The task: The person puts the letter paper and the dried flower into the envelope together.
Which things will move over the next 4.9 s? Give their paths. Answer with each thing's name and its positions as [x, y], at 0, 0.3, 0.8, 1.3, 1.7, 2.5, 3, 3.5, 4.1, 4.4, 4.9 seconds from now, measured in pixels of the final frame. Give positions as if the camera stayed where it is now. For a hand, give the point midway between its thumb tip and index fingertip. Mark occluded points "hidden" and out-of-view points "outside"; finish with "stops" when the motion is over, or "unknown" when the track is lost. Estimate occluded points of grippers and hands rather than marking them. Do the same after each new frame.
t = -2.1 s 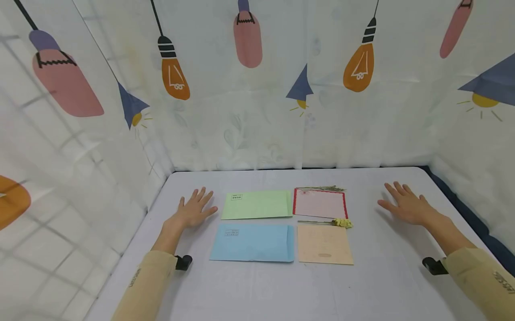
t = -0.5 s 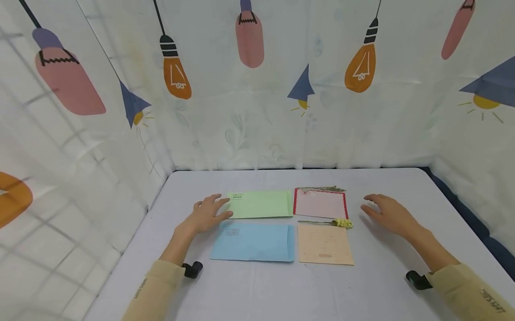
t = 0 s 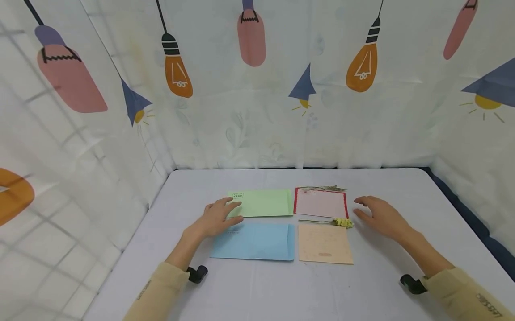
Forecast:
left hand: [233, 212] [240, 216] [253, 222] [263, 227] [263, 234] [264, 245] [263, 245] stops
right hand: [349, 209] [343, 210] [323, 215] [305, 226] [297, 232] [289, 235] [285, 239] [280, 240] [285, 243] [296, 241] [320, 232]

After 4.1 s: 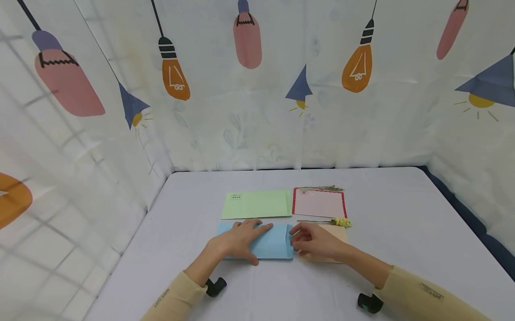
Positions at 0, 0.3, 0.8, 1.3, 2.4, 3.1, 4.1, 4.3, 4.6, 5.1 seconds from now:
beige letter paper: [322, 258] [322, 258] [322, 258] [322, 258] [322, 258] [326, 245] [321, 231] [319, 236] [315, 239] [311, 244]
right hand: [284, 243] [295, 241] [318, 232] [338, 234] [337, 238] [339, 231] [338, 220] [333, 223] [330, 226] [327, 229]

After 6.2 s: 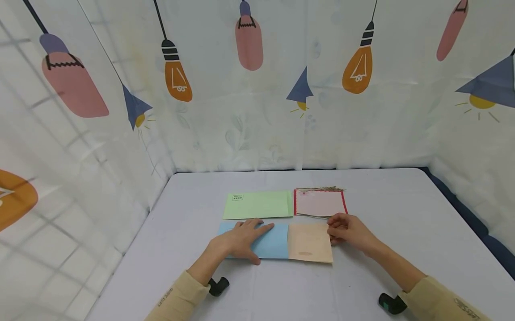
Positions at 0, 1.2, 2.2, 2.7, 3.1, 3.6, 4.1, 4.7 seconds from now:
beige letter paper: [307, 243] [302, 239] [299, 239] [297, 239] [295, 238] [294, 238] [292, 237] hidden
right hand: [322, 231] [309, 227] [301, 228] [297, 228] [294, 228] [290, 228] stops

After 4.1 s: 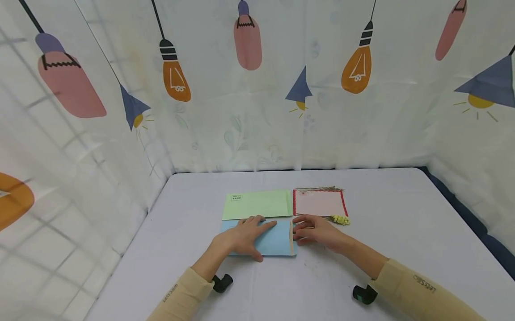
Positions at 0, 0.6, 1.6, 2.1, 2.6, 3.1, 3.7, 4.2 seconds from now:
right hand: [287, 229] [286, 229] [317, 229] [331, 223] [339, 218] [338, 220] [338, 225] [339, 228]

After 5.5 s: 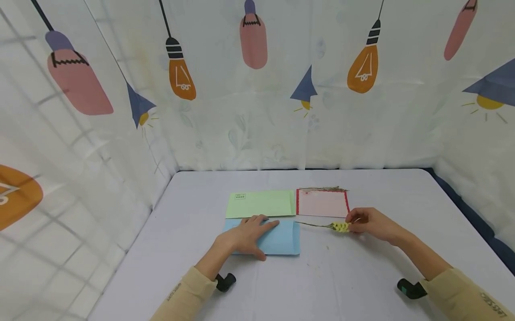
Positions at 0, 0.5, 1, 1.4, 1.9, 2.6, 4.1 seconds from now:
yellow dried flower: [333, 226] [330, 230] [323, 233] [318, 232] [314, 233] [307, 232] [299, 236]
right hand: [342, 228] [339, 231] [331, 232] [327, 232] [321, 234] [312, 232] [299, 237]

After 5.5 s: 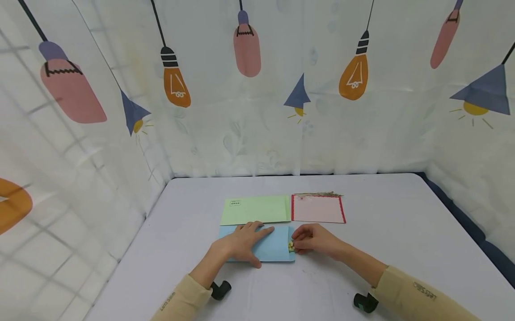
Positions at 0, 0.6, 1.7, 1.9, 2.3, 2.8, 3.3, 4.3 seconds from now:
left hand: [261, 249] [261, 250] [260, 229] [259, 219] [258, 211] stops
right hand: [286, 245] [283, 243] [293, 237] [292, 225] [289, 214] [283, 208] [280, 206] [285, 206]

